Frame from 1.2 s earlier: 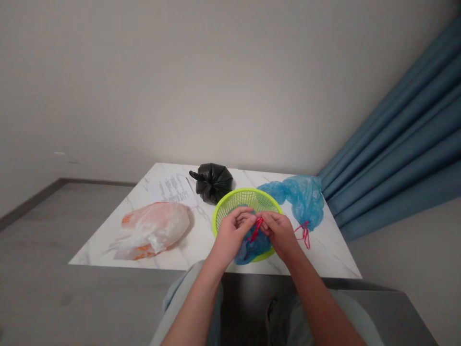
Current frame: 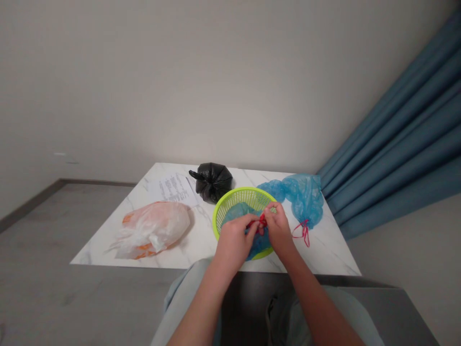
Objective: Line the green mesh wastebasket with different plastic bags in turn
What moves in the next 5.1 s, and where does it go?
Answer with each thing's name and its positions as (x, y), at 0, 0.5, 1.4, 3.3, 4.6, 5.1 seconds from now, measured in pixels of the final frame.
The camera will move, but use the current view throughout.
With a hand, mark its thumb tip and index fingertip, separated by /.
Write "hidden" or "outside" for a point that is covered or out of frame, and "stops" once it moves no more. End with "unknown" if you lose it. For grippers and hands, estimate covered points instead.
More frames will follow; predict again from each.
blue drawstring bag with red contents: (247, 229) (247, 232) (245, 230) (408, 225) (343, 249) (343, 249)
blue drawstring bin liner: (303, 197) (303, 197) (303, 197) (303, 197) hidden (300, 182)
left hand: (259, 223)/(265, 228) (245, 217)/(251, 214) (219, 210)/(221, 207) (225, 220)/(222, 213) unknown
right hand: (265, 208)/(266, 211) (250, 229)/(249, 234) (268, 219)/(266, 227) outside unknown

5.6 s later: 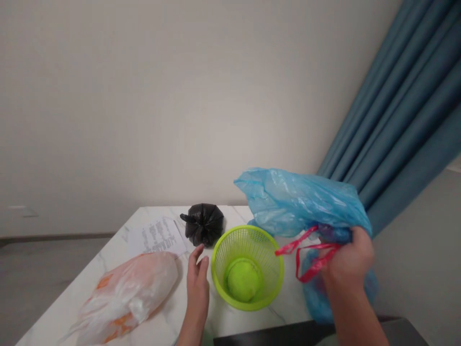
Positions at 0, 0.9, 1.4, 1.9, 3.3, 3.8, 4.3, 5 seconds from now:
green mesh wastebasket: (247, 268) (247, 268) (249, 274) (266, 282) (247, 270) (251, 279) (254, 281) (264, 280)
blue drawstring bin liner: (306, 202) (248, 261) (253, 271) (260, 271) hidden (248, 277) (247, 252) (239, 267)
left hand: (206, 255)/(204, 246) (252, 273)/(252, 267) (218, 253)/(202, 243) (242, 271)/(243, 247) (223, 273)/(218, 242) (224, 270)/(221, 244) (234, 272)/(231, 246) (241, 264)/(238, 254)
right hand: (340, 221)/(332, 212) (248, 250)/(248, 236) (272, 261)/(267, 261) (261, 244)/(258, 246) unknown

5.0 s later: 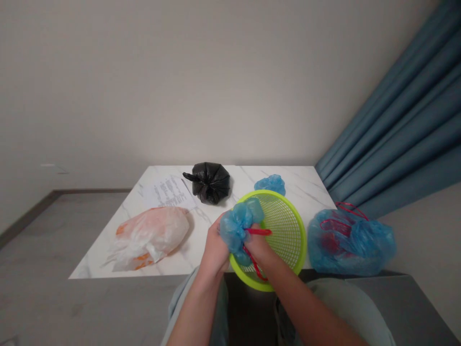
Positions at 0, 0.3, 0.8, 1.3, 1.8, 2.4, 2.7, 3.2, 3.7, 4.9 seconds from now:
green mesh wastebasket: (268, 240) (257, 240) (251, 245) (271, 249) (260, 231) (254, 230) stops
blue drawstring bin liner: (241, 227) (239, 244) (243, 235) (251, 230) (247, 233) (251, 217) (250, 219) (248, 229) (247, 229) (249, 225)
left hand: (242, 225)/(240, 215) (228, 235)/(229, 208) (220, 237)/(224, 210) (238, 236)/(240, 210) (230, 223)/(226, 208) (251, 222)/(239, 203) (242, 218)/(231, 207) (232, 217)/(233, 210) (204, 221)/(204, 210) (197, 218)/(196, 209)
right hand: (231, 227)/(233, 227) (231, 255)/(228, 252) (262, 233)/(258, 234) (257, 214)/(251, 214) (256, 227)/(254, 223) (258, 211)/(257, 206) (263, 206)/(271, 199) (254, 212)/(253, 205) (279, 194)/(280, 192) (288, 203)/(289, 200)

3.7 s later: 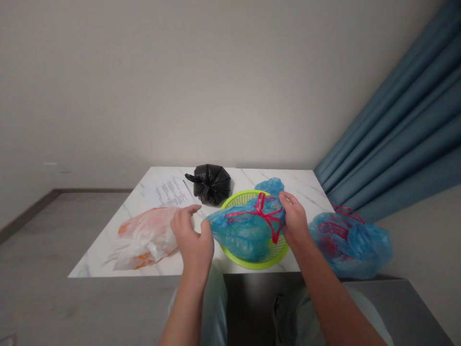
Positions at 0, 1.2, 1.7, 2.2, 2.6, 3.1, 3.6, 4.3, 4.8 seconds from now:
blue drawstring bin liner: (248, 229) (250, 226) (251, 225) (256, 232) (253, 227) (253, 223) (257, 228) (254, 221) (254, 224)
left hand: (207, 220)/(207, 210) (199, 218)/(199, 209) (197, 212)/(200, 213) (243, 257)/(246, 226) (194, 229)/(196, 211) (196, 229)/(201, 218) (226, 227)/(231, 229) (221, 190)/(224, 197) (232, 200)/(230, 204)
right hand: (279, 196)/(280, 194) (287, 205)/(289, 202) (306, 202)/(308, 195) (253, 228)/(247, 210) (301, 195)/(301, 203) (313, 199)/(309, 196) (295, 203)/(292, 196) (283, 195)/(280, 197) (280, 204)/(277, 205)

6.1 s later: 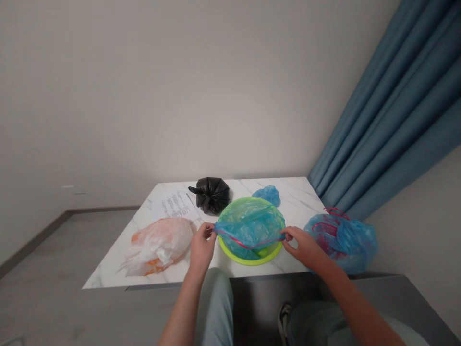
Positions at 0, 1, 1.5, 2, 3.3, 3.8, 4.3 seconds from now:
blue drawstring bin liner: (251, 229) (252, 234) (251, 234) (253, 234) (256, 240) (257, 239) (255, 236)
clear plastic bag with green print: hidden hidden hidden hidden (252, 227) (281, 198) (300, 200)
left hand: (217, 230)/(216, 230) (223, 253)/(230, 251) (205, 233)/(204, 226) (228, 219)/(221, 206) (230, 236)/(220, 215) stops
right hand: (286, 242)/(281, 236) (282, 255)/(279, 259) (300, 231)/(298, 222) (266, 223)/(271, 206) (256, 220)/(257, 227) (299, 184)/(283, 183) (303, 197)/(310, 194)

